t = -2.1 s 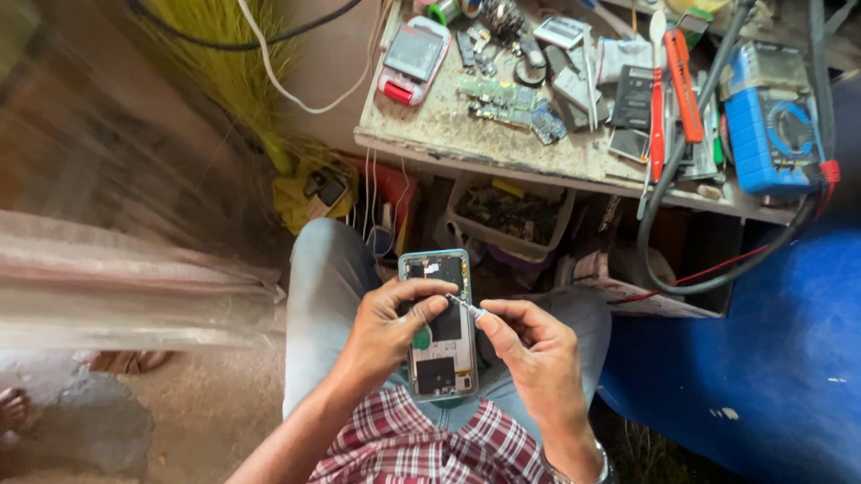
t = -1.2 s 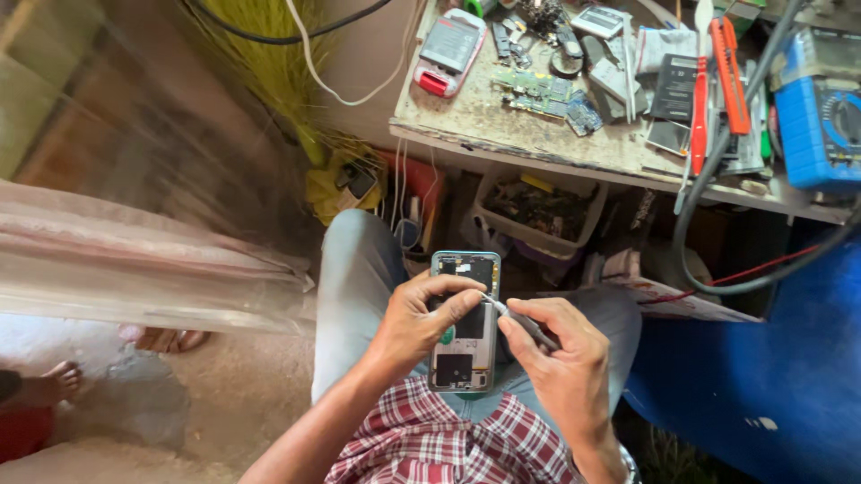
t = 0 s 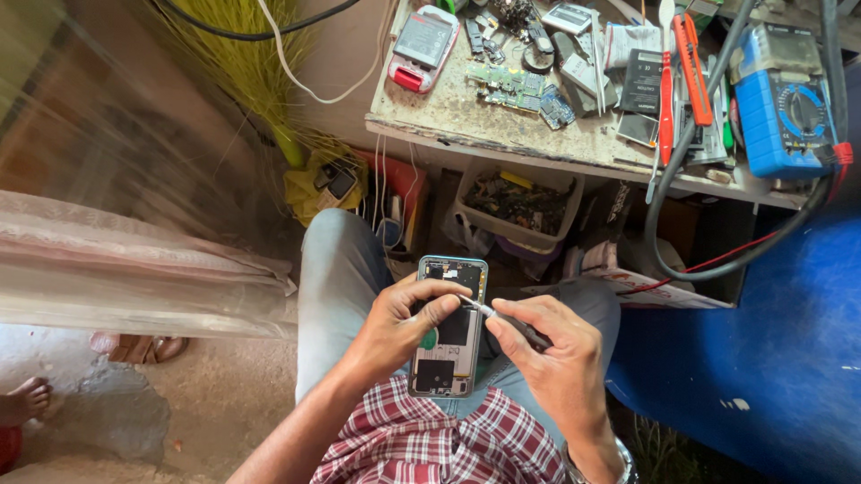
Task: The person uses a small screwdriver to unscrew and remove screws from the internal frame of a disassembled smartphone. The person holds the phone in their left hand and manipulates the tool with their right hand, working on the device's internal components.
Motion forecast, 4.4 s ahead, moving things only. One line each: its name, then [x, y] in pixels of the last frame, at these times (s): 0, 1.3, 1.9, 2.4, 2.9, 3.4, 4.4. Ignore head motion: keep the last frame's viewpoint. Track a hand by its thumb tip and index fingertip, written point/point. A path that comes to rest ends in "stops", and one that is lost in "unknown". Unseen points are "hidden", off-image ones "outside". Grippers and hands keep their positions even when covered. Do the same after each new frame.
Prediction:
disassembled blue smartphone: [448, 327] [443, 301] [441, 292] [442, 285] [445, 283] [447, 283] [443, 257]
small silver precision screwdriver: [509, 323] [497, 280] [493, 273] [508, 285] [504, 277] [513, 282] [502, 299]
left hand: [455, 302]/[465, 296] [438, 317]/[463, 288] [431, 313]/[460, 281] [433, 316]/[458, 284] [434, 313]/[463, 282] [440, 327]/[467, 281] [449, 261]/[383, 189]
right hand: [493, 322]/[499, 299] [491, 289]/[506, 269] [489, 281]/[500, 264] [490, 282]/[507, 246] [498, 272]/[509, 241] [497, 281]/[513, 237] [483, 305]/[475, 309]

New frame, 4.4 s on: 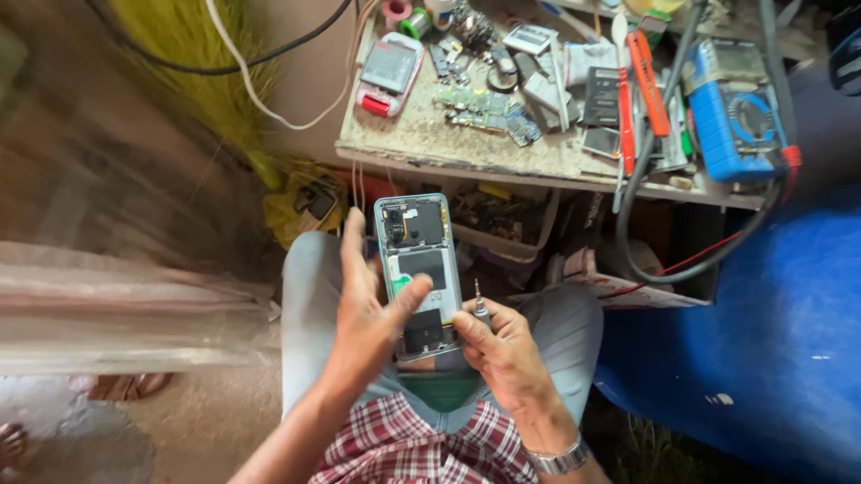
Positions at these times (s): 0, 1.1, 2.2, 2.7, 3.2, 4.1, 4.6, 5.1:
disassembled blue smartphone: [420, 276] [377, 276] [380, 279] [380, 280] [383, 287] [428, 290] [427, 292] [411, 287]
small silver precision screwdriver: [482, 313] [594, 177] [602, 172] [628, 179] [616, 180] [480, 321] [480, 325] [481, 340]
left hand: [425, 280]/[357, 212] [385, 288]/[358, 236] [387, 292]/[359, 240] [387, 292]/[359, 240] [380, 290]/[361, 241] [430, 301]/[438, 296] [429, 304]/[433, 303] [408, 301]/[388, 243]
right hand: [462, 320]/[455, 324] [582, 182]/[578, 144] [590, 177]/[582, 140] [611, 178]/[625, 164] [597, 177]/[611, 160] [464, 326]/[470, 304] [465, 334]/[470, 309] [469, 350]/[480, 326]

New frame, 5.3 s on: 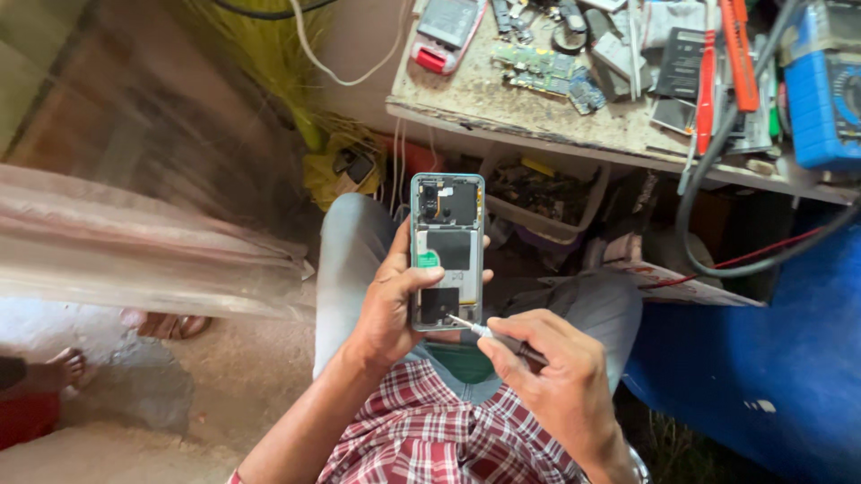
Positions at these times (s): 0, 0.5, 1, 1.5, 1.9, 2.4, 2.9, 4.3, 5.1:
disassembled blue smartphone: [447, 251] [439, 251] [441, 253] [440, 244] [440, 245] [438, 247] [437, 246] [444, 267] [456, 266]
small silver precision screwdriver: [498, 337] [459, 333] [463, 335] [462, 332] [463, 331] [443, 323] [460, 332] [683, 159] [515, 290]
left hand: [438, 273]/[441, 204] [435, 269]/[417, 203] [442, 280]/[420, 198] [439, 282]/[415, 196] [438, 283]/[414, 199] [437, 283]/[414, 201] [439, 282]/[414, 205] [436, 269]/[426, 207] [460, 271]/[466, 257]
right hand: [487, 344]/[497, 322] [446, 341]/[454, 318] [443, 343]/[452, 316] [438, 340]/[452, 315] [439, 334]/[449, 315] [438, 332]/[449, 311] [443, 333]/[451, 314] [659, 142]/[677, 137] [497, 293]/[510, 274]

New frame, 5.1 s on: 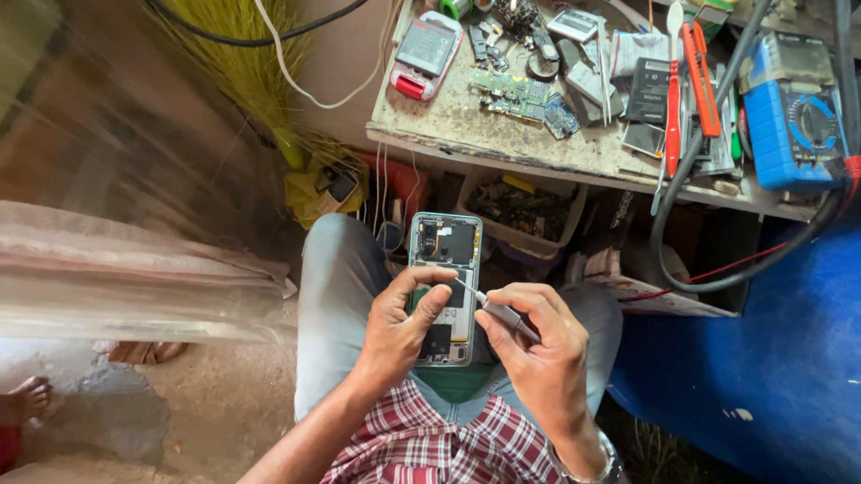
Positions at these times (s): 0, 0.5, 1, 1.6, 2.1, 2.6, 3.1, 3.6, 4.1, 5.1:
disassembled blue smartphone: [443, 289] [445, 294] [444, 293] [442, 290] [417, 283] [418, 280] [421, 280] [432, 282] [429, 278] [420, 272]
small silver precision screwdriver: [500, 312] [501, 320] [495, 318] [499, 316] [496, 361] [465, 372] [463, 370] [468, 364] [453, 356] [445, 347]
left hand: [447, 294]/[452, 279] [442, 292]/[453, 290] [441, 289]/[452, 290] [450, 293]/[457, 280] [410, 299]/[408, 228] [416, 300]/[406, 226] [421, 307]/[408, 228] [439, 319]/[422, 233] [433, 318]/[421, 230] [425, 312]/[412, 220]
right hand: [483, 316]/[495, 296] [483, 326]/[492, 304] [479, 326]/[490, 304] [486, 321]/[496, 299] [491, 371]/[501, 347] [451, 378]/[457, 355] [449, 376]/[454, 353] [450, 371]/[460, 353] [445, 356]/[447, 343] [444, 349]/[447, 340]

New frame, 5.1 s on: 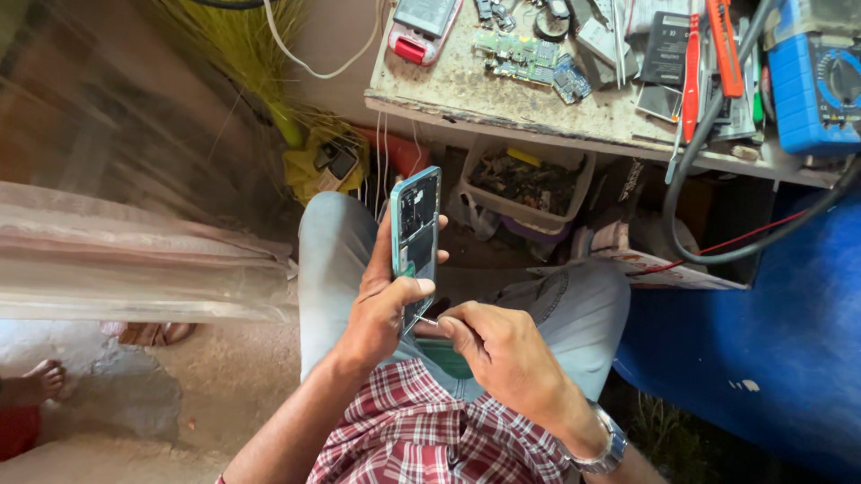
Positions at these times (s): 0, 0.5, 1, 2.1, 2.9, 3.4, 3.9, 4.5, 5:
disassembled blue smartphone: [416, 249] [417, 247] [412, 244] [406, 252] [438, 278] [439, 283] [401, 257] stops
small silver precision screwdriver: [443, 325] [459, 330] [435, 325] [638, 178] [491, 284] [496, 290] [481, 345] [469, 339] [451, 323]
left hand: [421, 290]/[406, 195] [423, 289]/[405, 194] [417, 286]/[405, 191] [406, 261]/[382, 186] [443, 272]/[454, 265] [444, 278]/[455, 262] [411, 253]/[409, 221] [414, 256]/[415, 222] [413, 260]/[417, 228]
right hand: [441, 328]/[445, 318] [437, 342]/[444, 297] [431, 323]/[436, 310] [626, 170]/[641, 159] [482, 291]/[479, 273] [484, 296]/[488, 275] [463, 350]/[467, 330] [453, 340]/[462, 326] [445, 326]/[465, 323]

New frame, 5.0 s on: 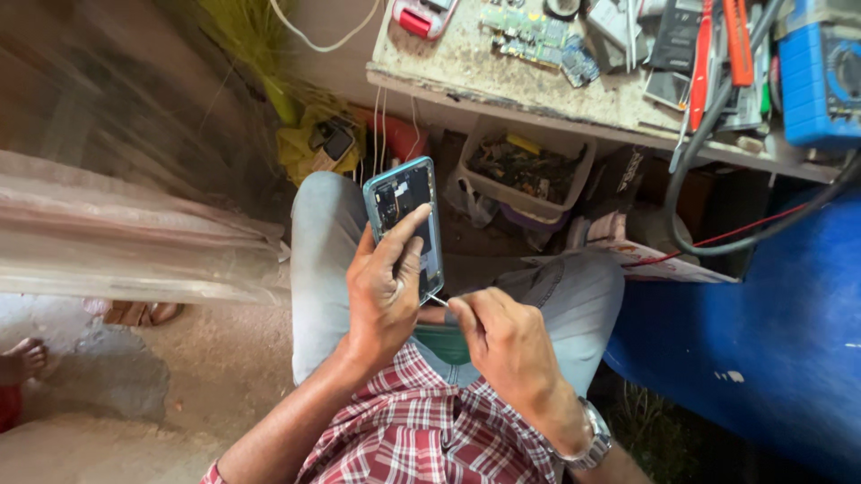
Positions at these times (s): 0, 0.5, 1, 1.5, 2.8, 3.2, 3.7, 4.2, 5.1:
disassembled blue smartphone: [406, 234] [405, 231] [400, 224] [398, 222] [395, 224] [413, 232] [440, 261] [435, 267] [400, 246]
small silver precision screwdriver: [453, 307] [451, 302] [461, 302] [450, 294] [652, 143] [569, 191] [493, 274] [499, 284] [491, 325]
left hand: [417, 242]/[423, 209] [416, 240]/[424, 208] [412, 233]/[420, 205] [411, 233]/[418, 205] [406, 224]/[406, 192] [423, 229]/[429, 206] [445, 258]/[455, 254] [446, 267]/[451, 261] [405, 243]/[414, 223]
right hand: [448, 309]/[467, 307] [441, 309]/[456, 284] [447, 294]/[453, 272] [449, 291]/[456, 261] [634, 124]/[653, 120] [576, 208]/[583, 196] [491, 278]/[489, 263] [486, 289]/[493, 270] [474, 327]/[482, 308]

